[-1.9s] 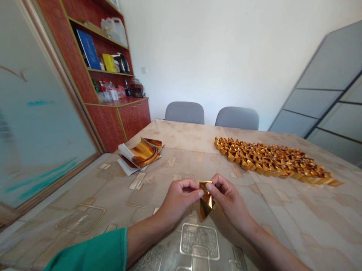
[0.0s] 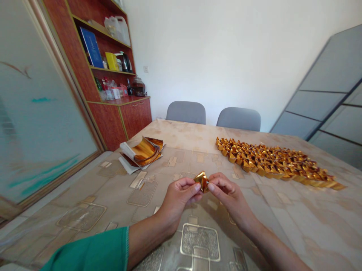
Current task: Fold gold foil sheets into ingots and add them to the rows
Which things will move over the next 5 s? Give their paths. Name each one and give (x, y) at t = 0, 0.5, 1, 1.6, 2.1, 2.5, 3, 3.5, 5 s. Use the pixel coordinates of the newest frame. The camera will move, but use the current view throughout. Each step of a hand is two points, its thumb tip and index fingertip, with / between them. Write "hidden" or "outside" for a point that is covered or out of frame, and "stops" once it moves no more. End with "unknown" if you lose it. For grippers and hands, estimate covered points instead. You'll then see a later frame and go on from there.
left hand: (205, 185)/(198, 188) (202, 184)/(195, 186) (206, 188)/(203, 190) (207, 188)/(202, 190) (205, 190)/(200, 191) (205, 188)/(200, 188) (201, 185)/(197, 185) (202, 184)/(198, 185) (205, 185)/(206, 186)
right hand: (209, 185)/(206, 193) (207, 187)/(208, 194) (207, 187)/(211, 195) (206, 187)/(210, 194) (206, 187)/(211, 191) (205, 187)/(209, 189) (208, 187)/(210, 190) (211, 182)/(213, 191) (207, 186)/(208, 191)

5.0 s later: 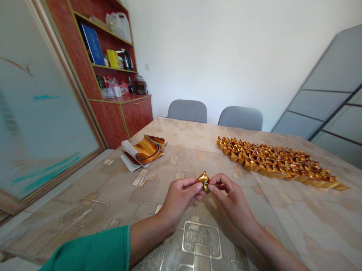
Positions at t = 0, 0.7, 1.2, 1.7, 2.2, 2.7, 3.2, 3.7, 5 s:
folded gold foil ingot: (204, 181) (202, 180) (202, 183) (202, 182) (205, 184) (207, 187) (209, 190) (211, 186) (208, 184)
left hand: (207, 184)/(208, 185) (203, 183)/(202, 182) (202, 185)/(203, 183) (202, 184)/(203, 184) (206, 185)/(202, 182) (207, 184)/(205, 186) (207, 185)/(205, 186) (211, 194)/(206, 198) (207, 188)/(203, 189)

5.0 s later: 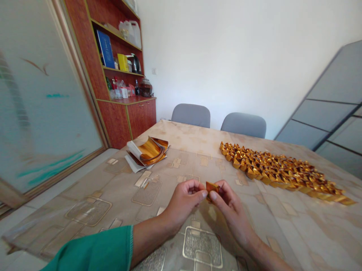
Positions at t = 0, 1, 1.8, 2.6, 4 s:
folded gold foil ingot: (212, 190) (211, 202) (213, 201) (214, 204) (210, 202)
left hand: (210, 193)/(206, 194) (214, 203)/(210, 204) (211, 199)/(211, 193) (213, 198)/(217, 200) (215, 200)/(210, 190)
right hand: (213, 190)/(212, 196) (220, 198)/(216, 206) (219, 196)/(215, 201) (219, 199)/(217, 203) (215, 196)/(210, 203)

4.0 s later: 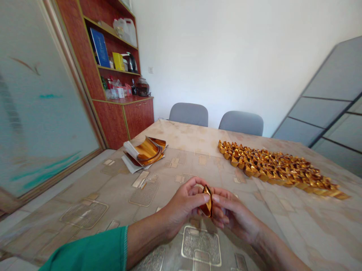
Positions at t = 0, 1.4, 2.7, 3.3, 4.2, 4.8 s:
folded gold foil ingot: (208, 201) (208, 185) (209, 189) (208, 187) (210, 195) (207, 206)
left hand: (213, 199)/(208, 189) (207, 186)/(204, 184) (209, 189)/(207, 187) (206, 185)/(200, 181) (209, 191)/(210, 195) (211, 200)/(212, 209)
right hand: (213, 195)/(208, 202) (211, 193)/(211, 190) (210, 192)/(211, 200) (211, 189)/(213, 199) (220, 185)/(210, 198) (217, 199)/(210, 209)

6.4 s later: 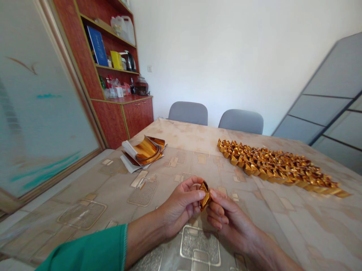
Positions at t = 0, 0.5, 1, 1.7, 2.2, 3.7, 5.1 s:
left hand: (207, 195)/(202, 183) (206, 190)/(201, 185) (205, 190)/(205, 178) (206, 186)/(202, 189) (207, 193)/(205, 187) (208, 194)/(207, 190) (210, 202)/(205, 186)
right hand: (213, 192)/(216, 206) (211, 193)/(216, 209) (212, 193)/(210, 195) (212, 199)/(205, 200) (209, 197)/(206, 195) (211, 196)/(205, 193) (208, 202)/(201, 193)

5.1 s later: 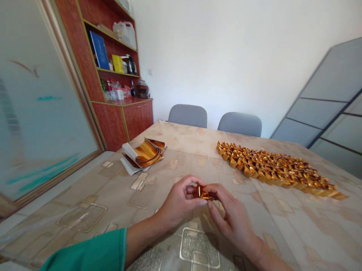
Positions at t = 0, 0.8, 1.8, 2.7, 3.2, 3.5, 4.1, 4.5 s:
folded gold foil ingot: (204, 193) (203, 192) (243, 172) (233, 163) stops
gold foil sheet: (144, 150) (144, 150) (144, 150) (144, 150) (138, 147) (142, 148) (143, 147) (142, 140)
left hand: (209, 204)/(204, 188) (208, 200)/(202, 187) (198, 198)/(206, 187) (145, 156)/(149, 149) (133, 159)/(138, 162) (137, 155)/(138, 159) (139, 149)/(140, 150) (135, 146)/(141, 143)
right hand: (207, 204)/(200, 195) (208, 203)/(201, 191) (244, 175)/(245, 177) (232, 175)/(230, 176) (228, 179)/(226, 181) (228, 179)/(225, 181) stops

